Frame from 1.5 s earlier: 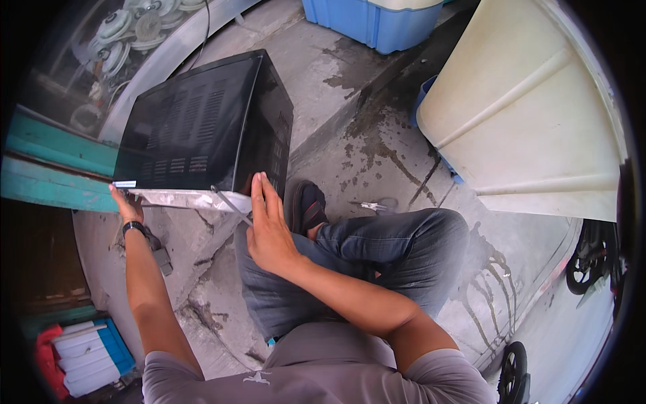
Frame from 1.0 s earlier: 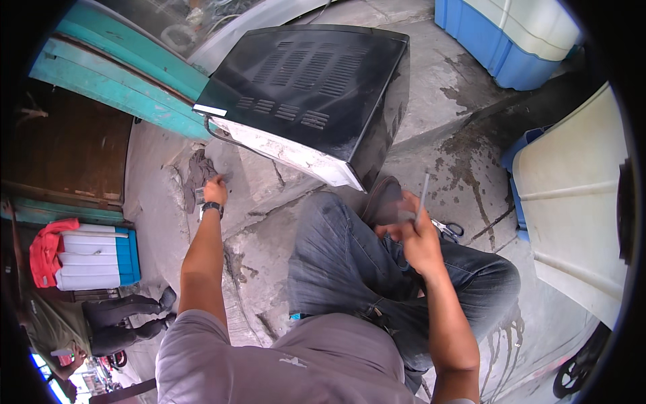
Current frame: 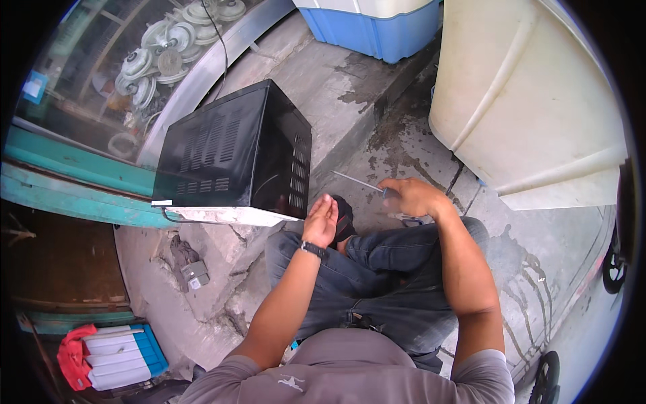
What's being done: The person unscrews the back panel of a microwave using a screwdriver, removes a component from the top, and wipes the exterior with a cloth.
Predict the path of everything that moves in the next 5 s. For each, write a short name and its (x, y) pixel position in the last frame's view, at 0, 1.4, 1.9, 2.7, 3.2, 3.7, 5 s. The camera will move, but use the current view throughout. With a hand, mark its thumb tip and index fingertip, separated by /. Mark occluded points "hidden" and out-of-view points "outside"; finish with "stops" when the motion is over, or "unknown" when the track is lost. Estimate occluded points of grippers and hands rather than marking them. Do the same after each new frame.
blue and black screwdriver: (380, 190) (371, 195) (366, 184) (366, 172) (368, 171) (365, 176) (367, 179)
left hand: (327, 199)/(328, 197) (312, 180)/(314, 175) (308, 178)/(310, 171) (318, 170)/(322, 174) (320, 171)/(325, 172) (324, 172)/(326, 173) (328, 174)/(331, 175)
right hand: (388, 204)/(381, 186) (377, 203)/(373, 199) (372, 191)/(370, 182) (386, 181)/(380, 160) (383, 175)/(385, 157) (383, 169)/(386, 169) (377, 179)/(377, 177)

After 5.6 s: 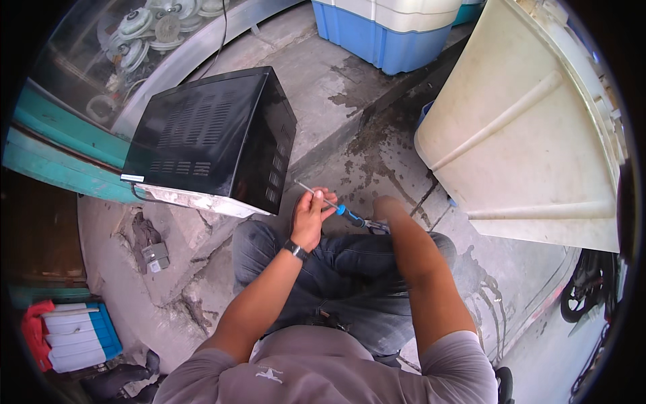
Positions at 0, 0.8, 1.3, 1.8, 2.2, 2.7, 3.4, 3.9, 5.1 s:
blue and black screwdriver: (339, 209) (329, 255) (320, 239) (333, 247) (355, 233) (467, 182) (462, 179) (458, 179) (465, 213)
blue-handled scissors: (376, 226) (368, 208) (359, 232) (326, 275) (344, 270) (462, 197) (462, 191) (457, 196) (463, 229)
gray metal magnetron: (155, 258) (155, 258) (155, 258) (155, 258) (155, 258) (153, 254) (148, 212) stops
dark gray cloth: (144, 234) (144, 234) (144, 234) (144, 234) (144, 234) (144, 234) (144, 234) (143, 238) (253, 224)
left hand: (319, 193)/(326, 193) (301, 284)/(313, 271) (320, 276)/(325, 265) (335, 296)/(328, 259) (317, 298)/(315, 263) (167, 252)/(146, 255) (157, 206)/(144, 211) (151, 240)/(150, 244) (231, 204)/(228, 202)
right hand: (367, 217)/(370, 211) (367, 216)/(371, 211) (363, 209)/(368, 213) (326, 259)/(333, 243) (354, 250)/(357, 229) (469, 177)/(465, 170) (467, 174)/(461, 169) (462, 175)/(464, 168) (472, 211)/(472, 200)

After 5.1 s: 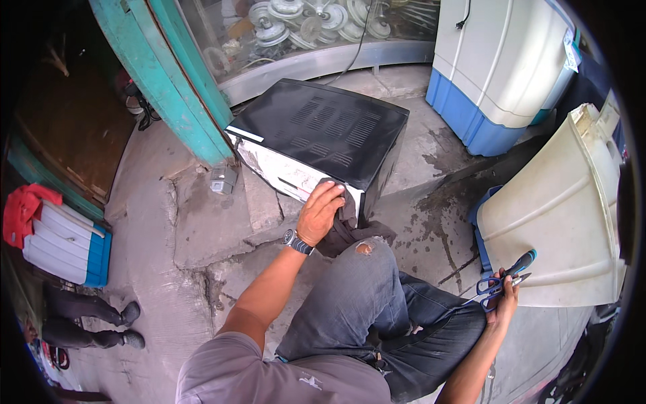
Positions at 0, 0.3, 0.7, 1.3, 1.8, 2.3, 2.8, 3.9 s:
dark gray cloth: (348, 228) (320, 224) (286, 220) (302, 230) (324, 245) (290, 221) (305, 235) (300, 232)
left hand: (339, 203)/(340, 200) (305, 182)/(304, 177) (250, 158)/(248, 156) (269, 157)/(266, 158) (328, 182)/(325, 180) (253, 144)/(252, 146) (277, 157)/(275, 158) (282, 168)/(279, 168)

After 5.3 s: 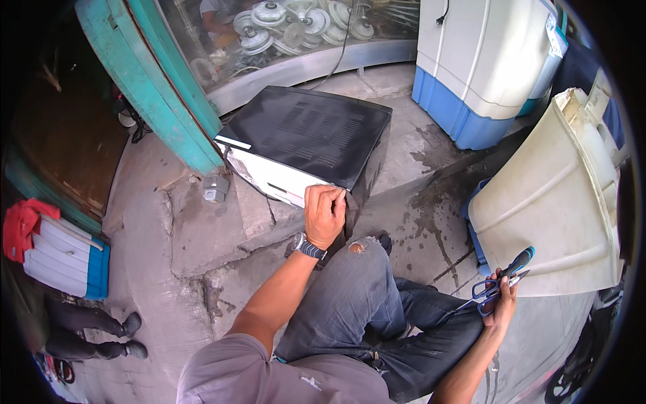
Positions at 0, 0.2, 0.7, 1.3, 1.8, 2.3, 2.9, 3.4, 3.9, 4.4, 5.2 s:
blue and black screwdriver: (503, 275) (502, 276) (503, 276) (505, 275) (504, 274) (506, 272) (504, 270) (503, 271) (510, 271) (505, 267) (500, 261)
blue-handled scissors: (497, 288) (496, 289) (496, 288) (499, 289) (499, 288) (502, 287) (498, 284) (499, 284) (503, 286) (498, 280) (497, 274)
dark gray cloth: (340, 230) (334, 236) (344, 225) (308, 237) (286, 230) (296, 239) (290, 237) (285, 245) (272, 231) (254, 219) (254, 215)
left hand: (342, 194)/(340, 192) (333, 190)/(329, 189) (333, 189)/(330, 186) (286, 180)/(285, 180) (261, 168)/(259, 164) (286, 175)/(284, 172) (270, 170)/(269, 169) (332, 201)/(331, 195) (216, 176)/(221, 178) (226, 155)/(226, 150) (227, 153)/(226, 155)
right hand: (506, 277)/(508, 269) (507, 277)/(506, 270) (507, 278)/(508, 269) (506, 276)/(507, 268) (508, 276)/(509, 268) (509, 274)/(510, 266) (507, 271)/(508, 263) (506, 270)/(504, 263) (508, 271)/(508, 264) (507, 267)/(506, 261) (503, 262)/(503, 255)

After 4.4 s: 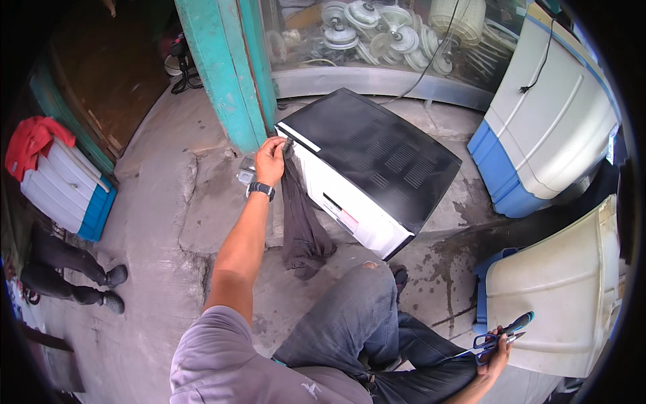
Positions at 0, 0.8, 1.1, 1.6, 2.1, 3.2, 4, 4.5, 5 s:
blue and black screwdriver: (504, 332) (502, 326) (503, 330) (505, 330) (520, 333) hidden (602, 248) (587, 232) (463, 163)
blue-handled scissors: (495, 342) (496, 337) (494, 341) (496, 340) (506, 345) hidden (611, 254) (599, 243) (472, 165)
gray metal magnetron: (247, 174) (247, 174) (247, 174) (252, 166) (230, 178) (323, 158) (371, 133) stops
left hand: (279, 144)/(281, 139) (280, 142)/(278, 143) (234, 203)/(229, 201) (257, 176)/(232, 161) (237, 178)/(219, 185) (317, 172)/(298, 146) (500, 267)/(507, 250) (461, 359)/(463, 354) (458, 341)/(459, 335)
right hand: (506, 333)/(506, 327) (505, 328)/(505, 321) (506, 330)/(507, 325) (508, 332)/(507, 324) (522, 338)/(525, 325) unknown

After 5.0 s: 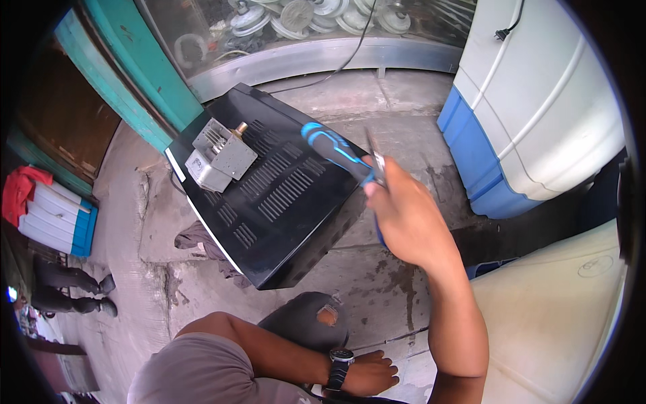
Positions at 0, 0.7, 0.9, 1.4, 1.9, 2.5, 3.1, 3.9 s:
blue and black screwdriver: (363, 174) (285, 155) (275, 168) stops
blue-handled scissors: (380, 177) (279, 193) (275, 205) stops
left hand: (379, 388)/(384, 380) (389, 396)/(398, 387) outside/(380, 394) outside unknown
right hand: (371, 189)/(374, 176) (282, 190)/(311, 147) (305, 226)/(332, 177) outside unknown

